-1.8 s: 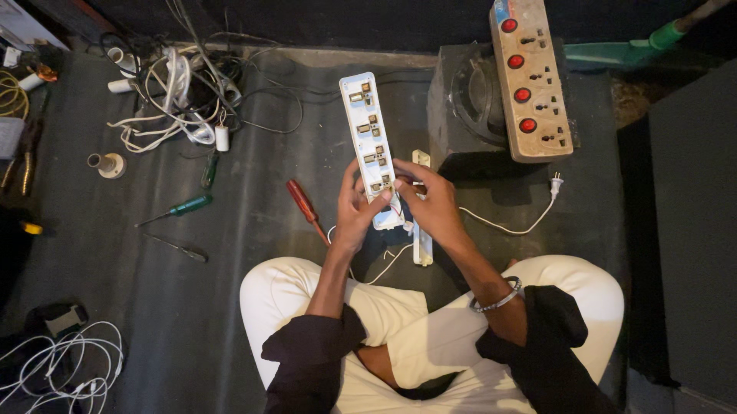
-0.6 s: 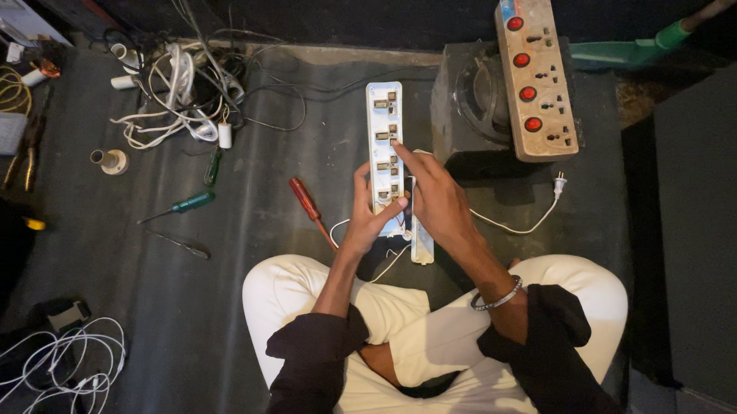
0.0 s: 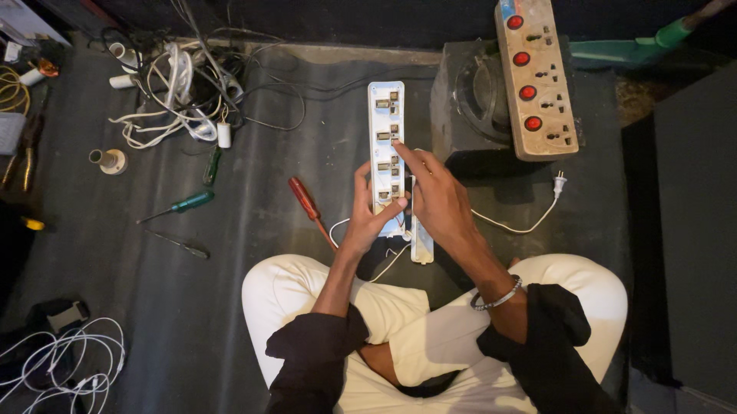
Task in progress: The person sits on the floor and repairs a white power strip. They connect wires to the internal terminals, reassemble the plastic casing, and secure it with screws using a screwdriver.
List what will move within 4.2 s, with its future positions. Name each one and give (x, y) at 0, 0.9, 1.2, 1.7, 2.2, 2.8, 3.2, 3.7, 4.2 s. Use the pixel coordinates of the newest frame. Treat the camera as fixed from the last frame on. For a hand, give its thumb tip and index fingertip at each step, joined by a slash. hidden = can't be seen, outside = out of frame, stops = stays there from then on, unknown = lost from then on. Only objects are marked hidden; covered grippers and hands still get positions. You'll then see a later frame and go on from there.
white power strip body with cord: (388, 156) (387, 157) (388, 156) (385, 156) (383, 157) (372, 151) (366, 146) (363, 147) (356, 148)
left hand: (404, 200)/(379, 162) (404, 202)/(380, 162) (403, 202)/(378, 161) (400, 199)/(376, 161) (380, 190)/(374, 158) (358, 186)/(363, 149) (356, 186)/(358, 145) (362, 191)/(355, 146) (357, 190)/(350, 145)
right hand: (421, 186)/(398, 143) (420, 181)/(402, 142) (416, 183)/(399, 144) (417, 182)/(400, 145) (417, 169)/(408, 143) (420, 181)/(420, 171) (436, 191)/(437, 182) (438, 210)/(438, 190) (438, 209)/(439, 193)

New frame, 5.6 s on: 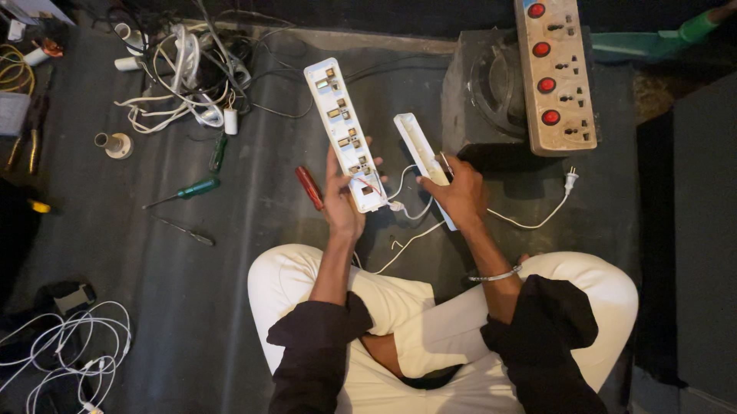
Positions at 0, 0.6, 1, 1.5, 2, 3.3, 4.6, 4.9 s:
white power strip body with cord: (346, 136) (323, 132) (333, 133) (330, 129) (330, 136) stops
white plastic back cover: (427, 168) (441, 147) (431, 157) (418, 179) stops
thin metal tool: (446, 163) (434, 174) (425, 182) (414, 192) hidden hidden hidden hidden
left hand: (347, 177)/(340, 134) (322, 174)/(316, 131) (332, 174)/(328, 130) (336, 171)/(321, 127) (340, 176)/(322, 132) (347, 178)/(327, 135) stops
right hand: (419, 180)/(440, 156) (440, 169)/(449, 163) (439, 178)/(441, 158) (390, 212)/(393, 192) (382, 213)/(383, 193) (372, 215)/(375, 179) (368, 217)/(373, 173) (369, 218)/(371, 174)

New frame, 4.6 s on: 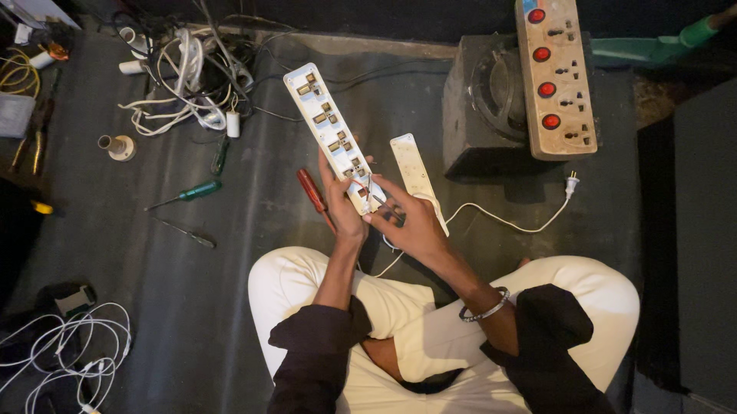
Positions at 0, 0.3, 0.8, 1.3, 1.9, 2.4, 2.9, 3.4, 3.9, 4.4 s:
left hand: (348, 181)/(329, 140) (349, 181)/(327, 138) (350, 180)/(327, 137) (354, 181)/(328, 140) (355, 175)/(333, 140) (365, 168)/(334, 140) (365, 167)/(332, 139) (372, 170)/(335, 140) (371, 170)/(337, 142) (356, 161)/(343, 156)

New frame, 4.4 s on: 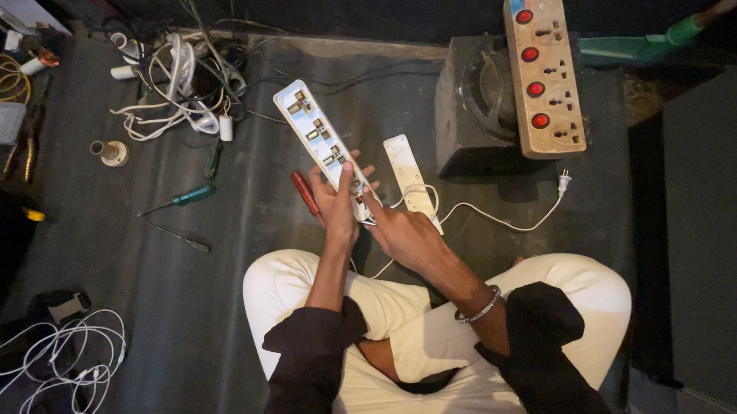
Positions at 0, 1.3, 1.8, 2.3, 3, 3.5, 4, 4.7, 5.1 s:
white power strip body with cord: (327, 151) (327, 142) (327, 142) (326, 145) (327, 139) (327, 141) (293, 142) (298, 142) (305, 142)
left hand: (348, 165)/(336, 160) (365, 174)/(327, 146) (362, 171)/(328, 147) (359, 169)/(325, 146) (372, 180)/(330, 141) (373, 188)/(334, 143) (352, 179)/(298, 146) (347, 173)/(305, 149) (351, 173)/(311, 147)
right hand: (371, 231)/(368, 190) (369, 223)/(365, 184) (370, 228)/(366, 186) (370, 226)/(365, 183) (371, 214)/(386, 180) (384, 198)/(400, 173) (414, 176)/(424, 173) (418, 207)/(426, 193) (425, 203)/(432, 194)

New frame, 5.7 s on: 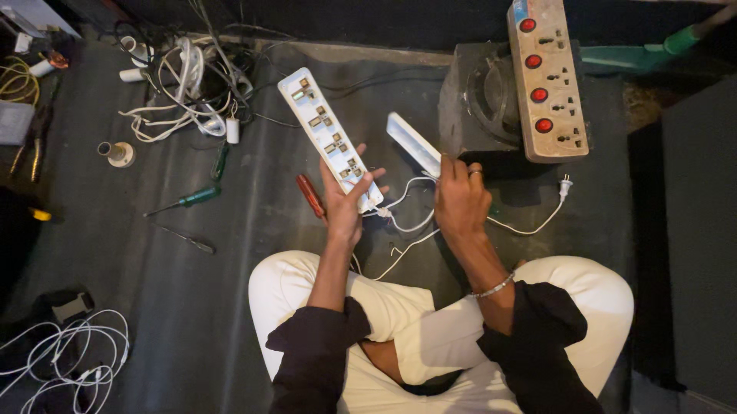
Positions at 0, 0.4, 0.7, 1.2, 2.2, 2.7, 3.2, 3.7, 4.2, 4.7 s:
white power strip body with cord: (330, 140) (352, 141) (365, 147) (372, 148) (370, 147) (377, 151) (378, 155) stops
white plastic back cover: (424, 152) (418, 149) (427, 142) (449, 114) (414, 157) (416, 152) (407, 156) (413, 148) (401, 155) (397, 156)
thin metal tool: hidden (453, 162) (470, 160) (490, 153) (447, 172) (447, 171) (447, 170) (455, 166) (449, 173) (445, 174)
left hand: (371, 176)/(334, 145) (385, 184)/(352, 145) (391, 188)/(365, 148) (395, 193)/(368, 148) (393, 193)/(369, 149) (396, 196)/(373, 153) (402, 198)/(379, 158) (406, 197)/(381, 156) (387, 181)/(383, 157) (369, 184)/(390, 161)
right hand: (440, 181)/(445, 158) (448, 172)/(452, 156) (445, 168)/(442, 158) (446, 165)/(451, 148) (420, 180)/(419, 176) (410, 185)/(427, 156) (415, 174)/(419, 158) (425, 169)/(425, 159) (416, 175)/(416, 158) (412, 174)/(417, 159)

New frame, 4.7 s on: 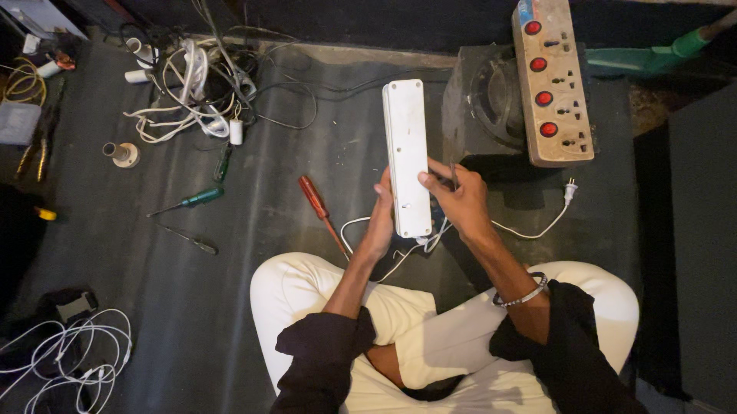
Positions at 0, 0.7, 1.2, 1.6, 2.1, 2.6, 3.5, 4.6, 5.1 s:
white power strip body with cord: (389, 160) (396, 163) (394, 163) (394, 163) (393, 162) (366, 160) (350, 163) (344, 157) (345, 158)
white plastic back cover: (409, 159) (412, 161) (410, 160) (412, 161) (409, 159) (377, 156) (356, 159) (350, 153) (351, 153)
thin metal tool: (454, 176) (447, 178) (441, 177) (440, 178) (437, 180) hidden hidden hidden hidden
left hand: (376, 186)/(397, 162) (393, 185)/(396, 160) (391, 185)/(394, 160) (392, 185)/(393, 160) (392, 184)/(395, 159) (366, 177)/(364, 155) (347, 176)/(346, 153) (342, 176)/(345, 152) (344, 178)/(377, 164)
right hand: (420, 176)/(425, 161) (416, 178)/(425, 155) (406, 184)/(422, 162) (403, 184)/(421, 164) (404, 182)/(421, 163) (406, 190)/(418, 176) (389, 228)/(407, 216) (375, 222)/(396, 193) (380, 219)/(395, 194)

